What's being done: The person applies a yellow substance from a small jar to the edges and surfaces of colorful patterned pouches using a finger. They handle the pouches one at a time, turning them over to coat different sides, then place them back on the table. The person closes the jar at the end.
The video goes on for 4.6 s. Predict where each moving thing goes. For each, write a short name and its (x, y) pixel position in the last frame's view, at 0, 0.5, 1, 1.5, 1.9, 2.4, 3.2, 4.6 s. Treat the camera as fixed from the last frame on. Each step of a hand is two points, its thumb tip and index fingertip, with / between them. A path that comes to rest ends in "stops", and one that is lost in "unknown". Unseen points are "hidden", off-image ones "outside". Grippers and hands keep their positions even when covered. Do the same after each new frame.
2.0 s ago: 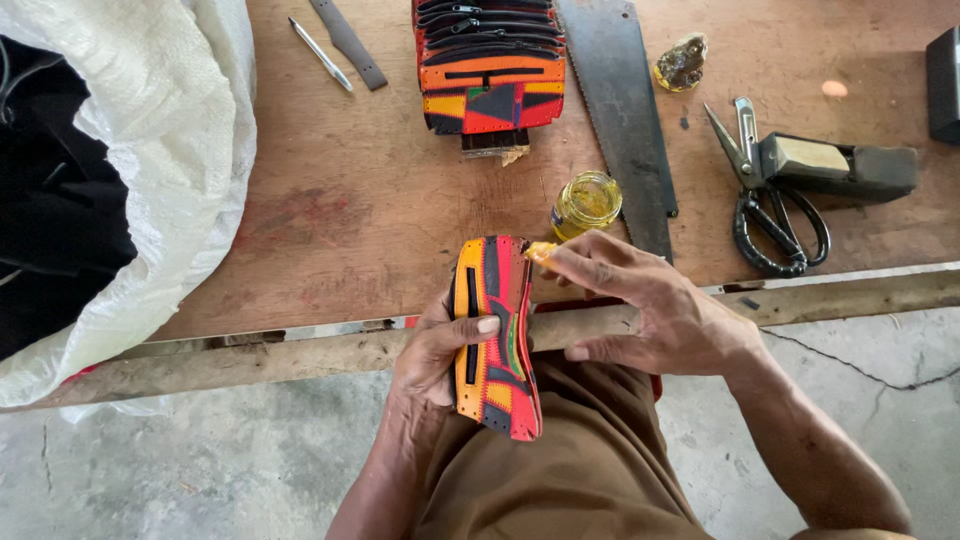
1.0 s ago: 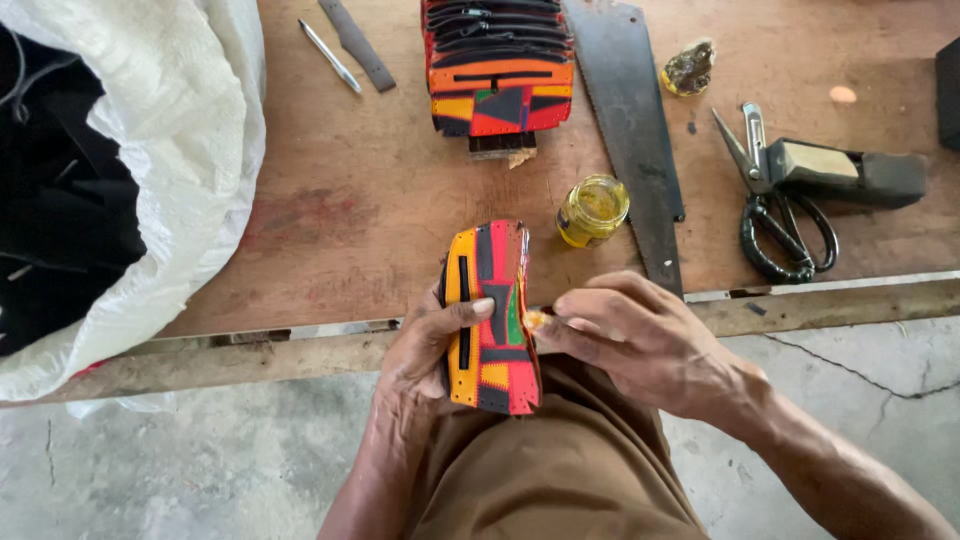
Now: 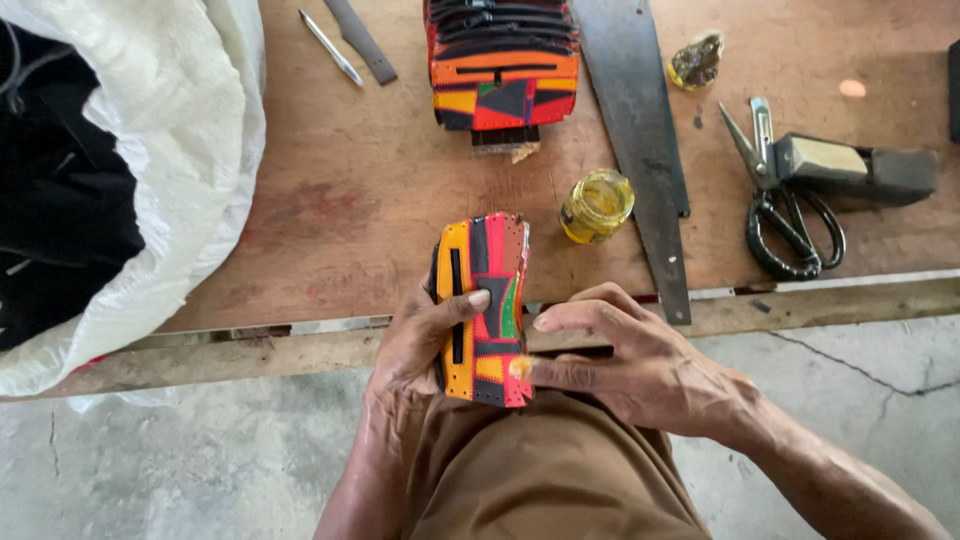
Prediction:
colorful patchwork zipper pouch: (485, 309) (489, 315) (474, 300) (498, 302) (490, 281) (498, 275) (484, 257) (492, 284)
left hand: (482, 297)/(486, 260) (490, 303)/(493, 267) (469, 297)/(479, 270) (478, 316)/(501, 278) (490, 308)/(504, 279) (494, 303)/(501, 272) (484, 294)/(492, 268) (488, 321)/(494, 268)
right hand: (567, 359)/(518, 348) (550, 319)/(526, 261) (623, 267)/(600, 215) (621, 246)/(585, 220) (707, 234)/(711, 169) (596, 410)/(545, 284) (563, 340)/(528, 312) (615, 256)/(565, 226)

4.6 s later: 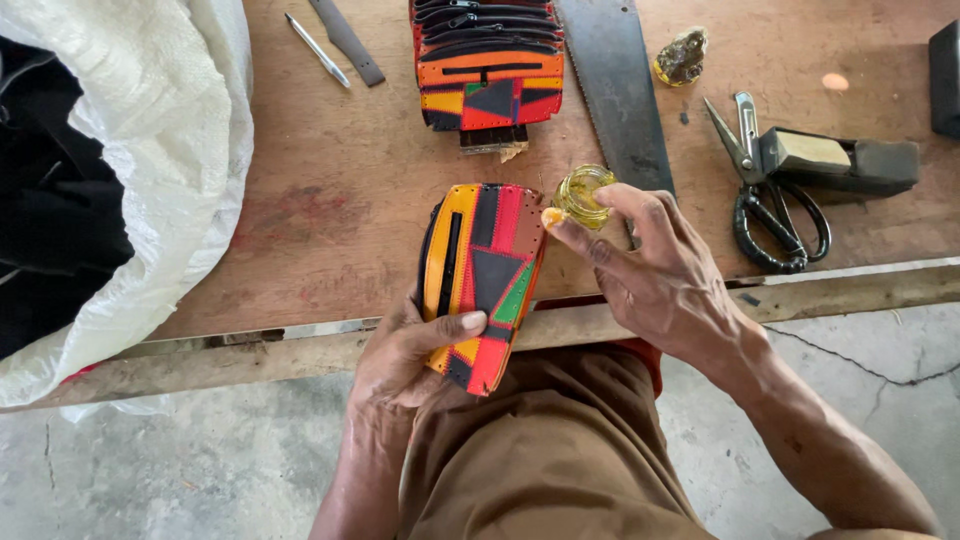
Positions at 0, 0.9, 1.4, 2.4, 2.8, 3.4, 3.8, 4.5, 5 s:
colorful patchwork zipper pouch: (480, 283) (475, 286) (471, 287) (468, 286) (464, 280) (458, 265) (455, 261) (440, 253) (425, 318)
left hand: (476, 320)/(482, 267) (477, 325)/(477, 270) (474, 321)/(473, 268) (473, 319)/(476, 273) (472, 313)/(471, 270) (470, 299)/(473, 271) (467, 291)/(467, 262) (452, 278)/(448, 249) (387, 324)/(413, 290)
right hand: (601, 253)/(549, 223) (591, 294)/(547, 297) (590, 280)/(531, 261) (613, 272)/(540, 244) (612, 309)/(534, 281) (590, 333)/(513, 309) (583, 355)/(517, 326) (582, 339)/(548, 304) (606, 244)/(574, 211)

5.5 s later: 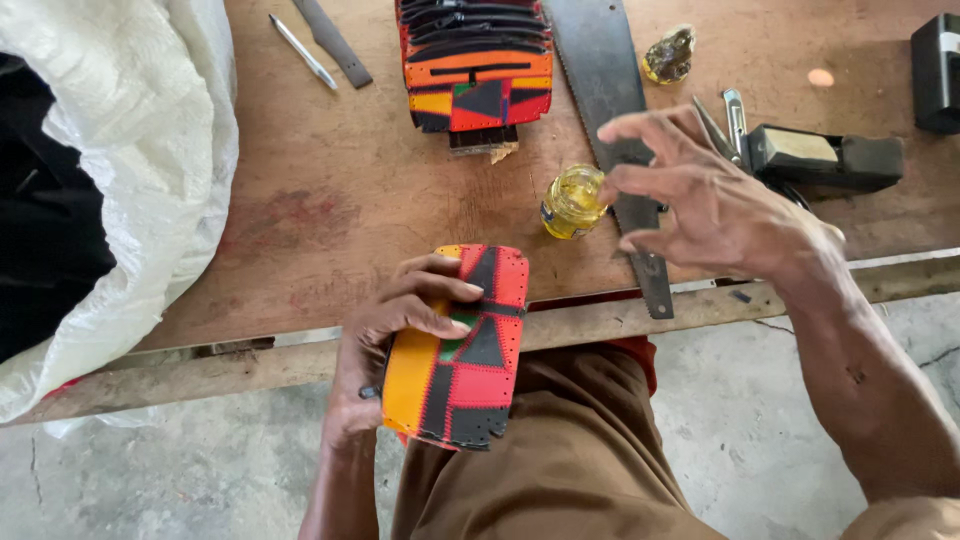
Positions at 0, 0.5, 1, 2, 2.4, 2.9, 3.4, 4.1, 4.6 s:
colorful patchwork zipper pouch: (458, 348) (469, 346) (457, 346) (449, 321) (442, 306) (438, 296) (435, 284) (397, 256) (427, 262)
left hand: (447, 395)/(462, 335) (451, 409)/(473, 342) (426, 411)/(460, 344) (467, 365)/(452, 317) (466, 345)/(447, 306) (461, 336)/(442, 292) (450, 328)/(434, 286) (399, 285)/(408, 253) (431, 277)/(428, 238)
right hand: (635, 249)/(615, 206) (612, 389)/(575, 253) (604, 396)/(539, 277) (589, 458)/(519, 384) (554, 403)/(514, 330) (552, 368)/(523, 329) (547, 393)/(499, 357) (614, 244)/(587, 217) (637, 251)/(637, 204)

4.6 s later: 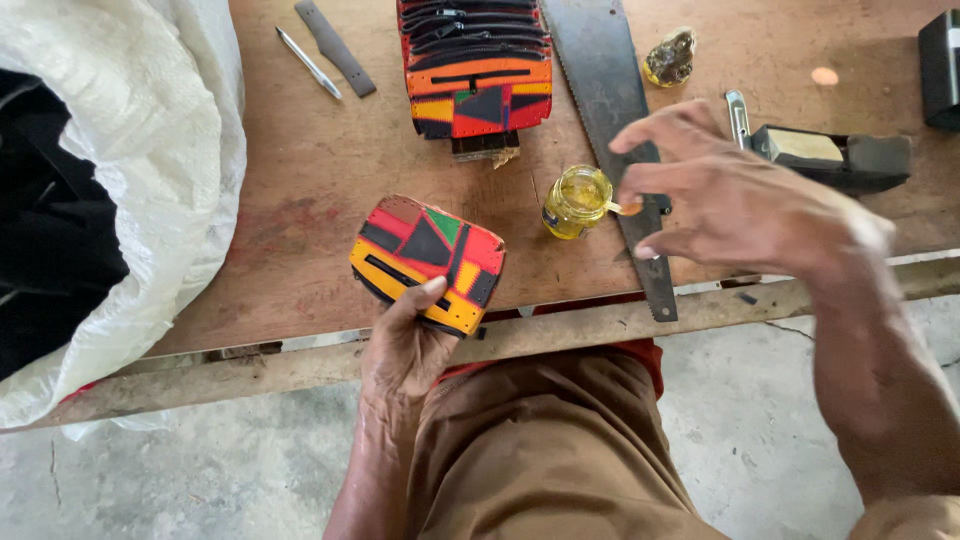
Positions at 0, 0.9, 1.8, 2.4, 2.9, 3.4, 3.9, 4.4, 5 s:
colorful patchwork zipper pouch: (427, 266) (467, 266) (462, 253) (458, 259) (438, 254) (437, 291) (445, 285) (442, 260) (442, 253)
left hand: (432, 280)/(428, 242) (467, 278)/(476, 259) (463, 261)/(464, 241) (469, 273)/(465, 240) (469, 286)/(441, 248) (468, 283)/(455, 247) (467, 273)/(459, 244) (446, 266)/(449, 240) (456, 268)/(444, 236)
right hand: (637, 250)/(635, 203) (557, 376)/(524, 288) (550, 300)/(505, 283) (541, 301)/(531, 232) (555, 308)/(550, 245) (562, 369)/(538, 240) (635, 330)/(533, 246) (540, 338)/(536, 235) (545, 304)/(516, 259)

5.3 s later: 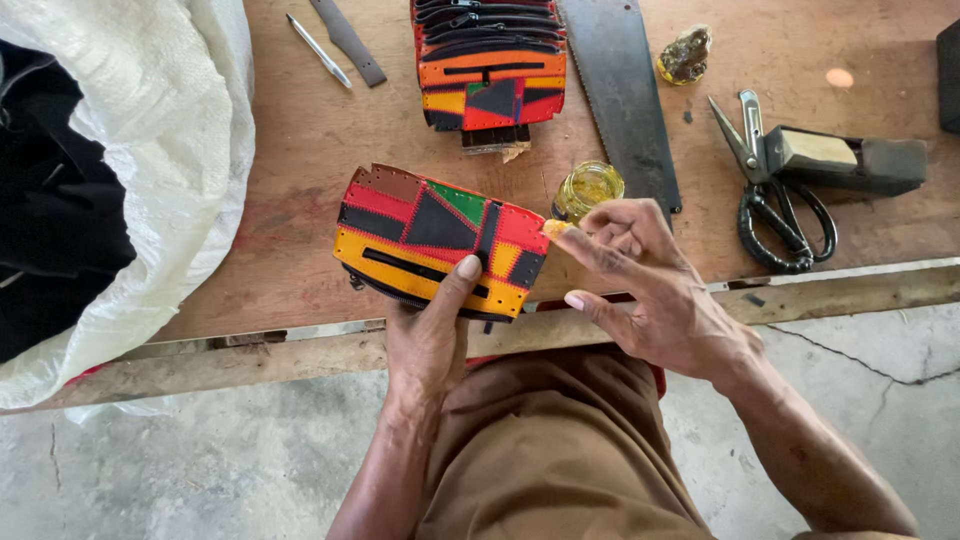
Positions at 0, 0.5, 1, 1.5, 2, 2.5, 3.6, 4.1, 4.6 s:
colorful patchwork zipper pouch: (439, 243) (438, 240) (433, 239) (435, 241) (431, 239) (418, 233) (400, 311) (398, 301) (389, 290)
left hand: (468, 262)/(449, 231) (470, 262)/(446, 230) (463, 260)/(441, 231) (465, 258)/(448, 234) (464, 254)/(437, 232) (439, 262)/(429, 231) (406, 251)/(417, 270) (395, 231)/(410, 262) (380, 213)/(398, 247)
right hand: (576, 305)/(561, 238) (573, 308)/(554, 235) (566, 316)/(535, 281) (591, 297)/(527, 284) (569, 305)/(522, 274) (618, 243)/(622, 201) (557, 413)/(526, 298) (547, 432)/(506, 335) (532, 408)/(498, 345)

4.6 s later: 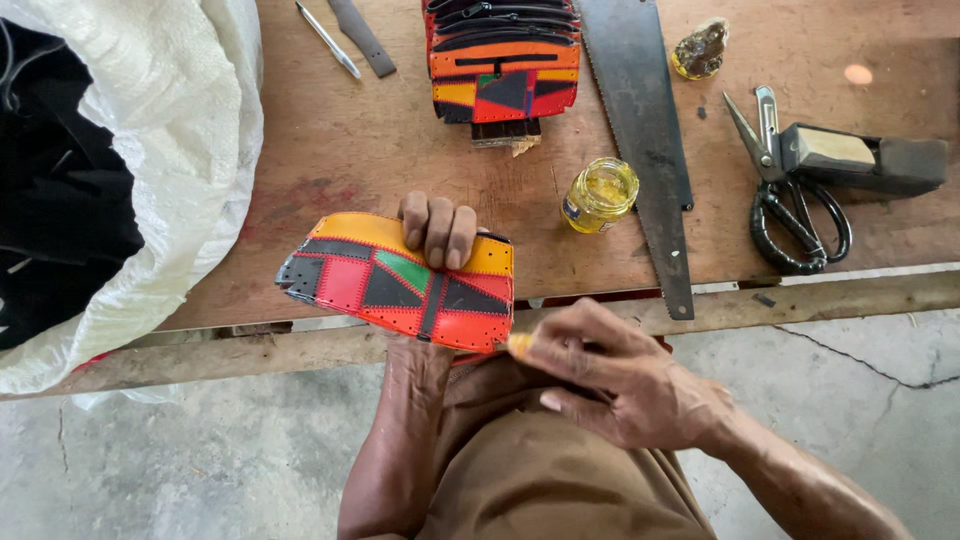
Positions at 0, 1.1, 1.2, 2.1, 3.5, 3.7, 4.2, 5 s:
colorful patchwork zipper pouch: (399, 282) (510, 133) (518, 123) (510, 121) (485, 99) stops
small glass jar of yellow glue: (598, 195) (598, 195) (598, 195) (598, 195) (567, 185) (573, 185) (539, 166) (532, 168)
plastic-wrapped yellow jar lid: (698, 50) (698, 50) (698, 50) (698, 50) (591, 110) (589, 107) (545, 72) (537, 120)
left hand: (394, 204)/(410, 240) (483, 97)/(480, 73) (498, 84)/(498, 56) (507, 52)/(513, 24) (580, 145)/(588, 153) (581, 137)/(609, 146) (564, 144)/(560, 121) (570, 152)/(551, 135)
right hand: (542, 403)/(510, 340) (678, 239)/(675, 208) (698, 215)/(697, 181) (699, 85)/outside (607, 120)/(566, 43) (610, 80)/(569, 49) (592, 61)/(553, 36) (563, 113)/(556, 80)

